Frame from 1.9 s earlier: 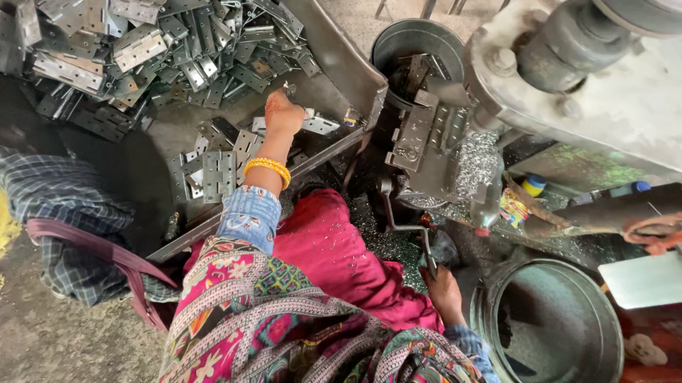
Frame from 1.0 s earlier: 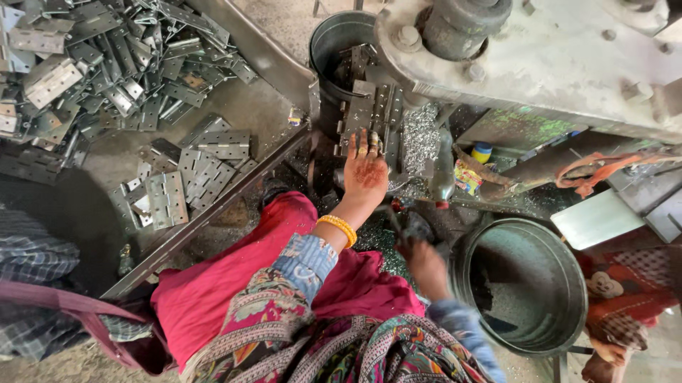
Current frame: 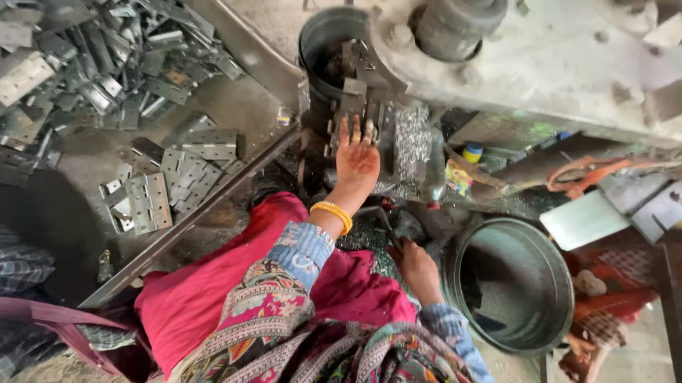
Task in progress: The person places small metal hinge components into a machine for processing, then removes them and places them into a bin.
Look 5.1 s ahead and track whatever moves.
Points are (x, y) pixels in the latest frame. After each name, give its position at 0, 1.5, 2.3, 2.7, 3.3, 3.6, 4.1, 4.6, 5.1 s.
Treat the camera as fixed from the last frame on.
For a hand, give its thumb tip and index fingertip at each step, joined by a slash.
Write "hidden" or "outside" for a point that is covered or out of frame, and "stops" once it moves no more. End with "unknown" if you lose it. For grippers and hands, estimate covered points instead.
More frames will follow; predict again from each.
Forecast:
steel butt hinge: (372, 119) (384, 108) hidden hidden hidden hidden hidden hidden hidden
steel butt hinge: (210, 145) (210, 145) (210, 145) (210, 145) (210, 145) (210, 145) (210, 145) (224, 148) (256, 142)
left hand: (353, 135)/(349, 115) (360, 124)/(356, 105) (372, 176)/(372, 161) (376, 163)/(370, 154) (369, 150)/(366, 144) (373, 150)/(374, 135) (346, 149)/(344, 133) (234, 141)/(196, 121) (251, 150)/(234, 130)
right hand: (391, 250)/(403, 245) (398, 253)/(412, 246) (398, 247)/(414, 230) (391, 253)/(401, 255) (403, 251)/(416, 256) (391, 258)/(400, 256) (392, 257)/(405, 259) stops

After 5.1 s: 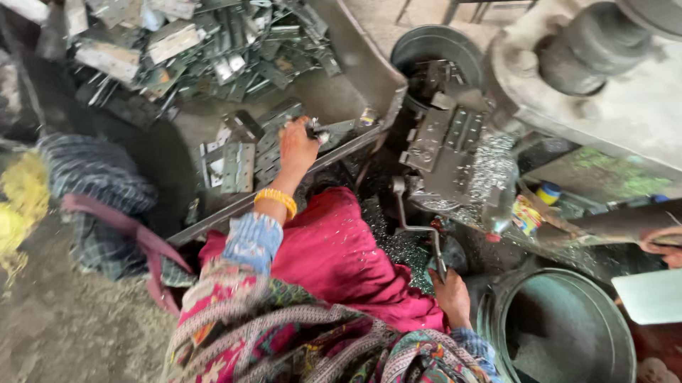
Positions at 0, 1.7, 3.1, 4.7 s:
steel butt hinge: (328, 134) (443, 141) hidden hidden
left hand: (323, 140)/(312, 119) (430, 167)/(427, 163) (440, 185)/(437, 170) (424, 139)/(436, 124)

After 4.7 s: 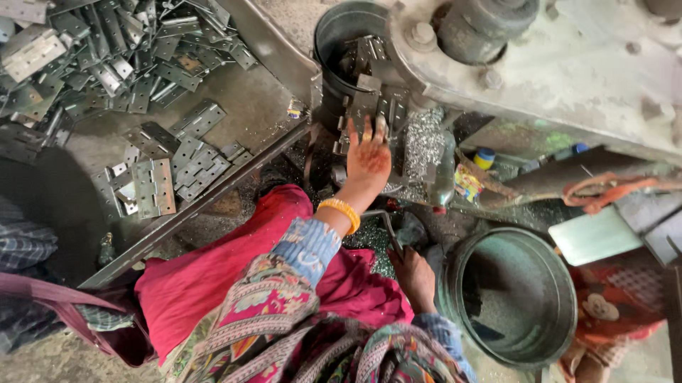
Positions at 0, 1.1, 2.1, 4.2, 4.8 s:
steel butt hinge: (201, 172) (201, 172) (365, 140) (383, 126) (386, 112)
left hand: (360, 125)/(368, 108) (345, 160)/(350, 142) (372, 151)/(365, 139) (376, 153)/(376, 142) (364, 116)/(367, 100)

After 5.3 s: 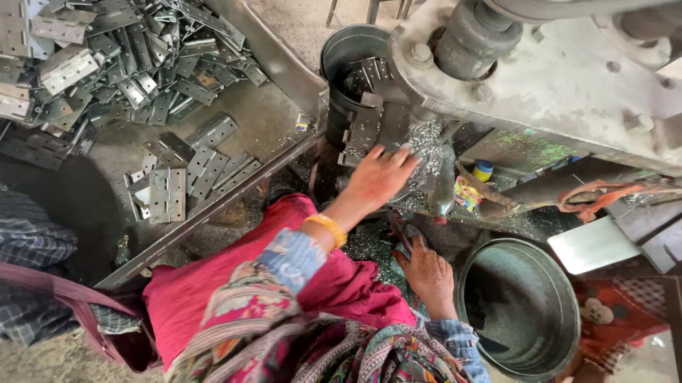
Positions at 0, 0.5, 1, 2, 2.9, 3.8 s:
steel butt hinge: (206, 171) (206, 171) (206, 171) (206, 171) (200, 183) (384, 166)
left hand: (402, 173)/(408, 164) (375, 183)/(377, 170) (385, 173)/(388, 160) (371, 157)/(375, 136) (217, 170)/(209, 161) (386, 196)/(380, 177)
right hand: (394, 254)/(415, 239) (398, 251)/(417, 240) (397, 260)/(410, 261) (393, 266)/(406, 267) (404, 249)/(421, 234) (396, 252)/(412, 240)

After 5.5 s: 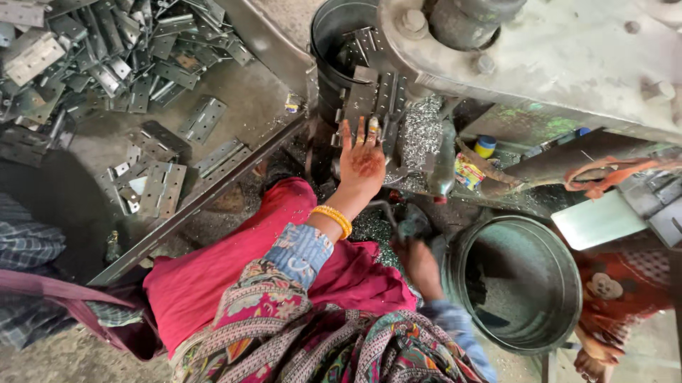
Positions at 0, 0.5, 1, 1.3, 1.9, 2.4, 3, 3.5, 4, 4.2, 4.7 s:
steel butt hinge: (378, 119) (378, 115) (380, 111) (378, 107) (378, 98) hidden hidden hidden hidden hidden hidden
left hand: (378, 152)/(375, 138) (354, 128)/(358, 110) (378, 144)/(378, 134) (380, 139)/(379, 128) (377, 136)/(379, 119) (407, 144)/(415, 124) (371, 150)/(371, 129) (381, 151)/(378, 134) (383, 140)/(381, 125) (383, 140)/(381, 126) (316, 148)/(314, 142)
right hand: (393, 245)/(405, 248) (391, 244)/(403, 244) (392, 244)/(401, 250) (392, 248)/(400, 248) (392, 245)/(404, 244) (398, 233)/(413, 224) (400, 237)/(417, 227) (397, 246)/(406, 251) (387, 244)/(397, 246) (395, 244)/(406, 251) (401, 250)/(420, 242)

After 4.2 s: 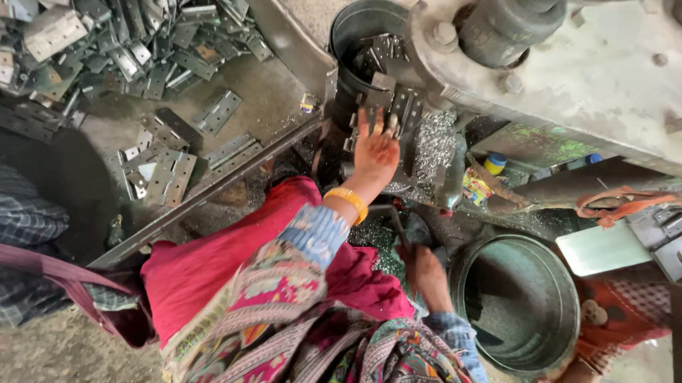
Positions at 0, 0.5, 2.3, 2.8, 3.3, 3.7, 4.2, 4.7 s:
bent metal crank handle: (393, 214) (392, 216) (399, 219) (393, 212) (388, 213) (408, 227) (401, 224) (390, 214)
steel butt hinge: (217, 112) (217, 112) (395, 128) (397, 114) (396, 108) hidden hidden hidden
left hand: (397, 147)/(397, 133) (331, 148)/(329, 142) (392, 150)/(392, 134) (391, 142)/(389, 128) (374, 122)/(374, 101) (387, 181)/(390, 162) (408, 165)/(402, 159) (394, 162)/(390, 150)
right hand: (398, 251)/(407, 259) (405, 257)/(424, 251) (404, 252)/(413, 256) (401, 252)/(406, 253) (391, 250)/(401, 254) (428, 235)/(444, 226) (411, 245)/(430, 236) (396, 251)/(405, 251)

